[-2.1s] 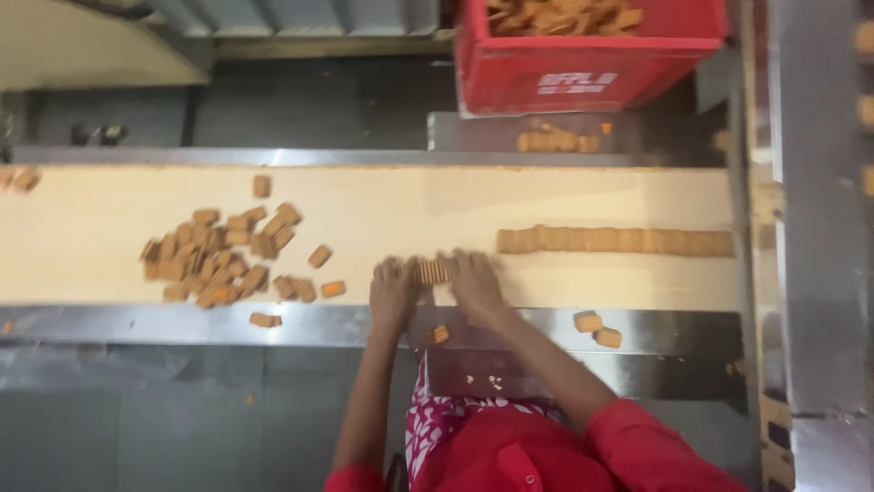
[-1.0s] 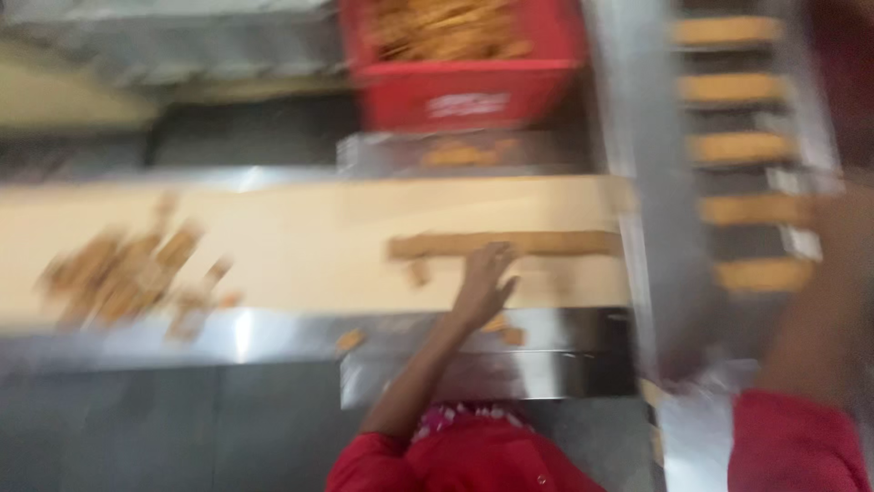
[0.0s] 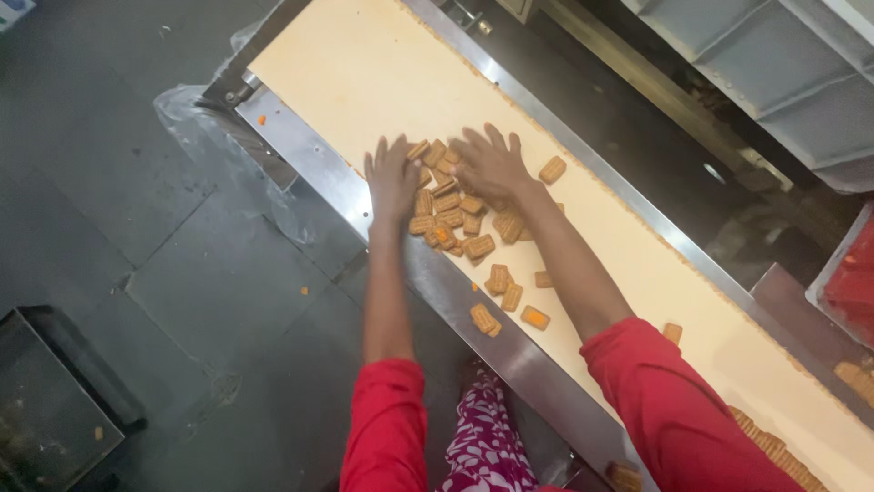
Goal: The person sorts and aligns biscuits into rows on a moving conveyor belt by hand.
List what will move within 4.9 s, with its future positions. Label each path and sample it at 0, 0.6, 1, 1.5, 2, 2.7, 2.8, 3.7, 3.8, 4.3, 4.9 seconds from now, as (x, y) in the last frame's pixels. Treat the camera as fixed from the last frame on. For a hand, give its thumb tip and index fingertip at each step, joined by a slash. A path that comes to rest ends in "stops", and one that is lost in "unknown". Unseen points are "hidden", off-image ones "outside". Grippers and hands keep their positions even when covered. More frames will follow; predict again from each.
pile of loose biscuits: (451, 202) (564, 295) (562, 288) (483, 245) stops
stack of biscuits: hidden hidden hidden (544, 307) (576, 331) hidden hidden hidden hidden (588, 305) (584, 302)
left hand: (418, 163)/(411, 142) (535, 259)/(529, 238) (535, 257)/(527, 251) (530, 312)/(531, 302) (570, 340)/(566, 319) (606, 368)/(603, 349) (602, 366)/(597, 347) (560, 346)/(564, 318) (562, 334)/(566, 309) (584, 323)/(580, 294) (571, 317)/(584, 285)
right hand: (453, 170)/(453, 138) (577, 270)/(574, 244) (575, 276)/(568, 261) (546, 325)/(562, 306) (593, 351)/(596, 334) (568, 255)/(574, 243) (554, 250)/(568, 244) (604, 310)/(602, 292) (604, 313)/(597, 294) (598, 310)/(601, 290) (588, 320)/(599, 285)

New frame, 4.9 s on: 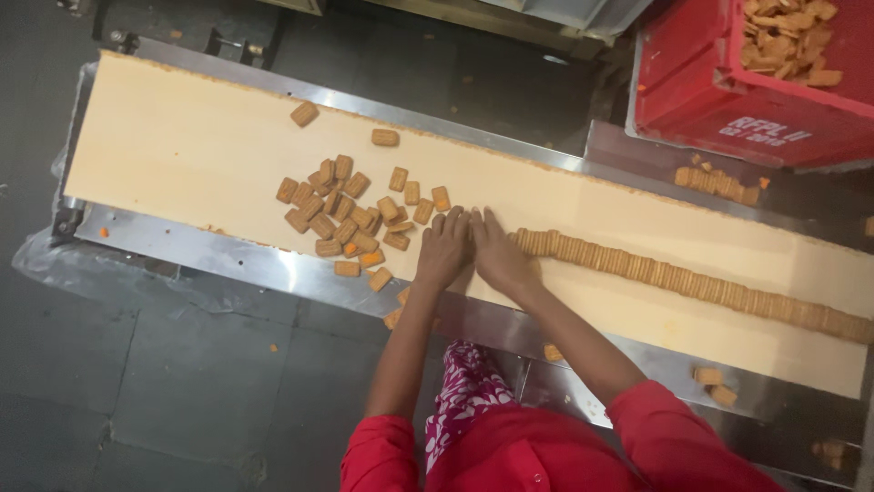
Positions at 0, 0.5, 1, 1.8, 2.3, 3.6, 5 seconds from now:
stack of biscuits: (470, 230) (494, 235) (469, 231) outside hidden hidden hidden
left hand: (468, 248)/(465, 214) (469, 243)/(471, 220) (464, 245)/(456, 217) outside (776, 312)/(796, 287) (375, 240)/(371, 231) (239, 194)/(233, 182)
right hand: (478, 244)/(475, 209) (512, 247)/(505, 216) (480, 244)/(470, 214) outside outside (537, 307)/(534, 297) (359, 179)/(360, 174)

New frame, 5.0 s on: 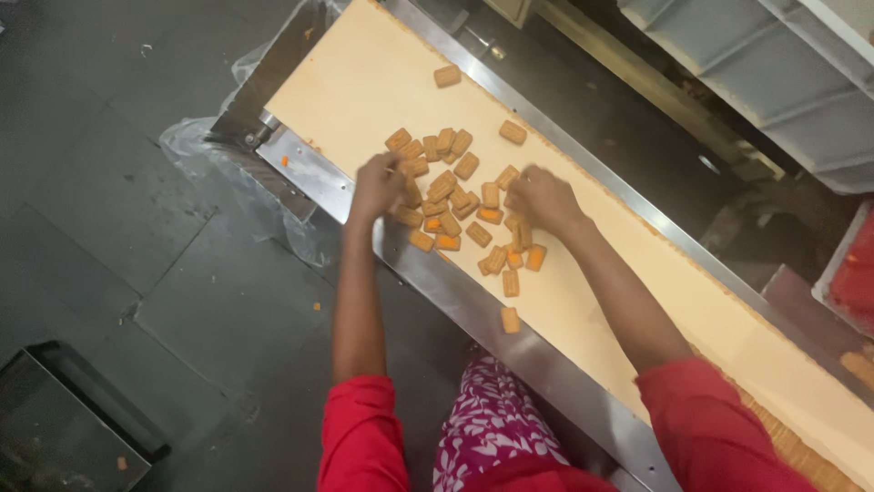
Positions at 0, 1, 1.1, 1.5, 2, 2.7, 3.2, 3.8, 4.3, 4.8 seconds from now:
stack of biscuits: hidden hidden hidden (573, 270) (565, 271) (771, 355) outside outside outside outside
left hand: (400, 170)/(398, 156) (412, 163)/(413, 156) (465, 204)/(463, 189) (567, 310)/(576, 261) (544, 284)/(551, 252) (794, 404)/(841, 377) outside outside outside/(822, 485) outside
right hand: (518, 199)/(519, 194) (481, 165)/(482, 158) (523, 198)/(523, 186) (581, 276)/(581, 263) (587, 297)/(597, 262) (827, 418)/(867, 389) outside outside outside outside

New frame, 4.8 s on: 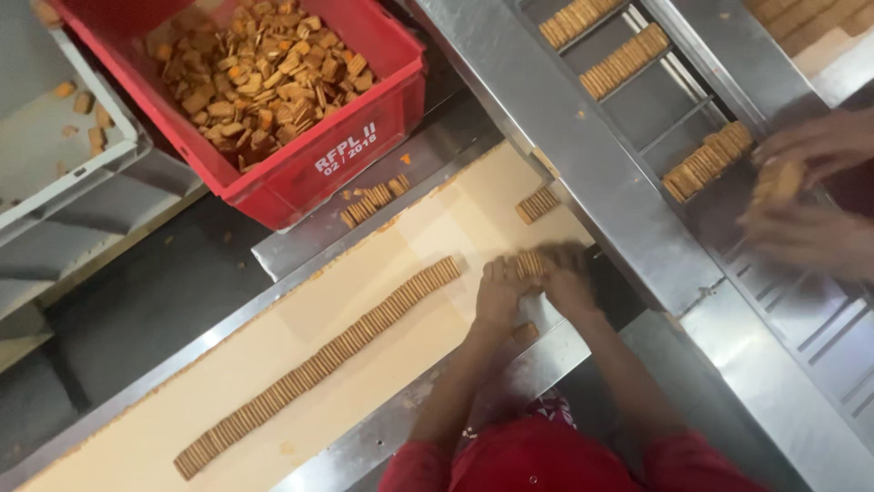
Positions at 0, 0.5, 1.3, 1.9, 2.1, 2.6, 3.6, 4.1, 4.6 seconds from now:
stack of biscuits: (530, 264) (605, 88) (611, 45) hidden hidden hidden hidden hidden hidden
stack of biscuits: hidden hidden hidden (449, 304) (454, 291) (679, 59) hidden hidden hidden
stack of biscuits: hidden hidden hidden hidden hidden hidden (338, 375) (365, 354) (457, 275)
left hand: (516, 295)/(530, 281) (580, 122)/(581, 88) (403, 362)/(377, 322) (439, 329)/(428, 304) (443, 309)/(433, 291) (638, 95)/(645, 45) (308, 410)/(296, 377) (336, 394)/(330, 364) (457, 294)/(435, 278)
right hand: (545, 278)/(541, 250) (626, 101)/(615, 65) (665, 30)/outside (467, 302)/(453, 287) (470, 288)/(455, 275) (700, 77)/(678, 44) (386, 340)/(374, 328) (400, 347)/(379, 323) (487, 270)/(469, 252)

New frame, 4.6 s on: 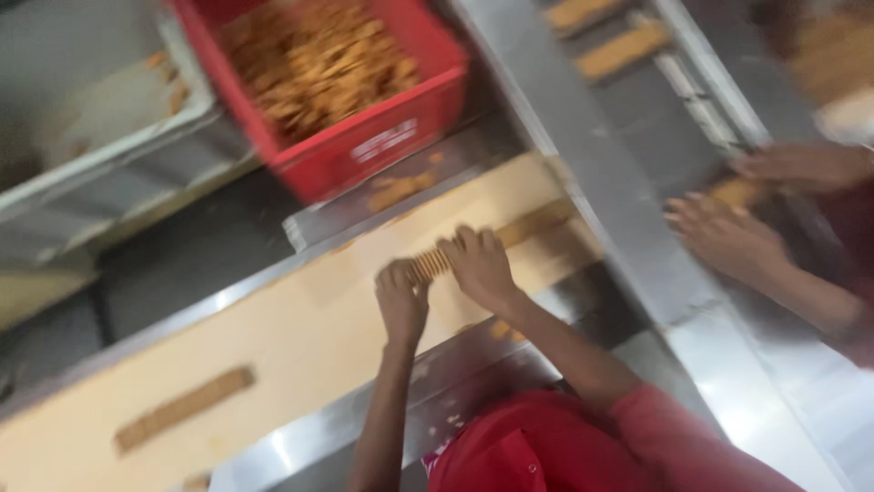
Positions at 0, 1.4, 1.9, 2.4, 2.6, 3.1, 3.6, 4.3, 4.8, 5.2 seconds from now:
stack of biscuits: (184, 409) (184, 409) (171, 380) (315, 365) (408, 357) (491, 328) (448, 341) (405, 358) (599, 317) (767, 280)
left hand: (429, 282)/(410, 263) (225, 421)/(193, 409) (174, 384)/(145, 362) (303, 383)/(287, 363) (388, 365)/(376, 348) (455, 340)/(447, 323) (429, 350)/(424, 327) (423, 354)/(404, 330) (574, 320)/(575, 281) (707, 283)/(714, 248)
right hand: (458, 263)/(443, 244) (312, 313)/(310, 312) (246, 365)/(224, 332) (383, 338)/(367, 316) (470, 336)/(453, 308) (536, 308)/(523, 286) (478, 331)/(464, 309) (438, 347)/(416, 319) (588, 322)/(594, 276) (738, 288)/(742, 256)

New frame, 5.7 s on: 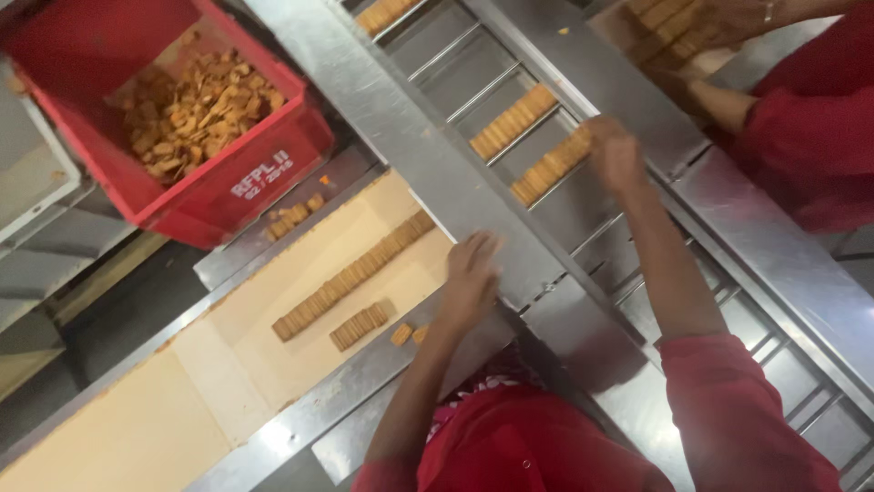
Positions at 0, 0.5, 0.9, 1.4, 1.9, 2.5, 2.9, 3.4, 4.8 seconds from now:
stack of biscuits: (553, 165) (475, 152) (475, 152) hidden hidden hidden hidden hidden hidden
short stack of biscuits: (359, 327) (354, 339) (364, 344) (369, 333) (379, 340) (374, 323) (578, 208) (555, 215) hidden
left hand: (495, 275)/(493, 245) (346, 366)/(322, 344) (422, 353)/(418, 329) (306, 391)/(301, 385) (288, 365)/(282, 351) (356, 344)/(346, 320) (550, 228)/(551, 193) (542, 266)/(535, 229) (285, 402)/(269, 384)
right hand: (598, 137)/(586, 124) (409, 324)/(397, 302) (447, 341)/(432, 326) (391, 313)/(390, 300) (395, 325)/(393, 308) (389, 331)/(373, 304) (586, 222)/(586, 190) (611, 171)/(611, 147) (321, 353)/(319, 349)

